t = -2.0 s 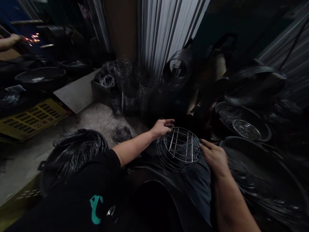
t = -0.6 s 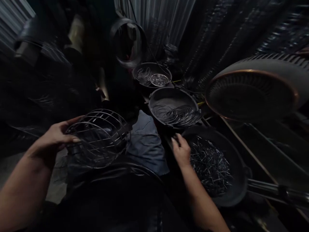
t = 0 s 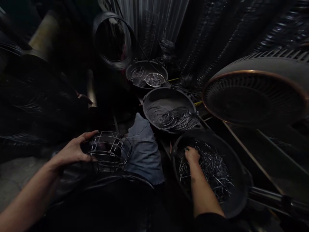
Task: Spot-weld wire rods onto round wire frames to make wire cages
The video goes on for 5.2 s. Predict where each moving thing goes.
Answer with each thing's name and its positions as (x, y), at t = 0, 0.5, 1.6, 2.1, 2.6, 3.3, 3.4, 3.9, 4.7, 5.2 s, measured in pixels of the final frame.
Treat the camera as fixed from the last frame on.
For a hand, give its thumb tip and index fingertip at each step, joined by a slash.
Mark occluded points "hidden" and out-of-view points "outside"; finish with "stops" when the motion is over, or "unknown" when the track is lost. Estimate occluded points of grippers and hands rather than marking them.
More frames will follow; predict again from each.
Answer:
round wire cage: (109, 151) (110, 149) (103, 153) (96, 140) (90, 127) (88, 128) (87, 128) (84, 126) (80, 113) (81, 111)
bunch of short wire rods: hidden hidden hidden (144, 129) (132, 125) (91, 133) (91, 134) (86, 134) (83, 122) (83, 117)
left hand: (97, 156)/(97, 131) (98, 153)/(99, 131) (91, 157)/(93, 136) unknown
right hand: (184, 147)/(186, 147) (190, 150)/(190, 150) (183, 153)/(184, 153) (143, 127)/(143, 124) (130, 127)/(130, 120) (94, 136)/(90, 133) (95, 137)/(90, 134) (89, 134)/(86, 133) (84, 120)/(83, 120) (82, 115)/(83, 115)

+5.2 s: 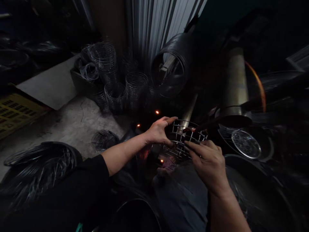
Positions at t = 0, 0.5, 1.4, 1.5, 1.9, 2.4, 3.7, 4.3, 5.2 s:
round wire cage: (186, 138) (185, 131) (173, 155) (173, 155) (181, 150) (186, 140) hidden (176, 152) (182, 149)
bunch of short wire rods: (186, 146) (181, 152) (170, 164) (171, 164) (179, 160) (185, 150) (181, 168) (175, 162) (180, 160)
left hand: (174, 146)/(179, 117) (180, 137)/(180, 110) (162, 162)/(166, 133) (164, 162)/(167, 133) (171, 158)/(173, 130) (173, 147)/(176, 122) unknown

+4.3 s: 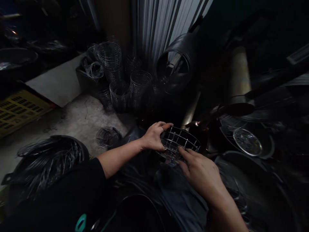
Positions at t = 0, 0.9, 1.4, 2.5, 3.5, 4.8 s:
round wire cage: (180, 144) (185, 141) (191, 131) (188, 126) (184, 138) (189, 124)
bunch of short wire rods: (179, 153) (184, 151) (189, 138) (181, 159) (185, 149) (200, 141)
left hand: (170, 150)/(174, 125) (175, 147)/(179, 122) (180, 139)/(181, 115) (176, 136)/(170, 114) (174, 147)/(176, 120) (182, 129)/(177, 105)
right hand: (181, 156)/(177, 147) (190, 153)/(184, 147) (194, 140)/(189, 136) (183, 156)/(182, 147) (191, 152)/(184, 146) (203, 143)/(205, 136)

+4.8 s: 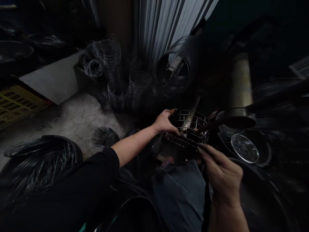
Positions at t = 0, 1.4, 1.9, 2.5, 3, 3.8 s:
round wire cage: (187, 130) (181, 149) (188, 138) (187, 134) (187, 131) (180, 150)
bunch of short wire rods: (199, 150) (179, 159) (188, 146) (201, 139) (181, 166) (176, 161)
left hand: (180, 134)/(176, 109) (172, 155)/(175, 129) (177, 146)/(178, 120) (179, 139)/(179, 114) (174, 139)/(169, 116) (172, 161)/(173, 130)
right hand: (201, 152)/(204, 145) (184, 163)/(179, 156) (192, 147)/(187, 143) (202, 142)/(200, 132) (183, 163)/(184, 151) (180, 165)/(175, 157)

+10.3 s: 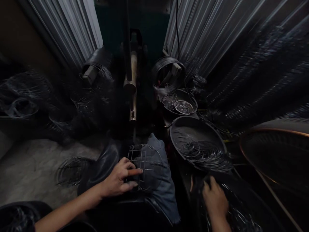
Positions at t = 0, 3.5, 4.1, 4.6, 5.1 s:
round wire cage: (143, 166) (96, 200) (96, 200) (96, 200) (119, 179)
bent wire rod: hidden hidden hidden (8, 211) (104, 157)
left hand: (133, 181)/(143, 169) outside outside outside/(13, 204) (106, 162)/(111, 152)

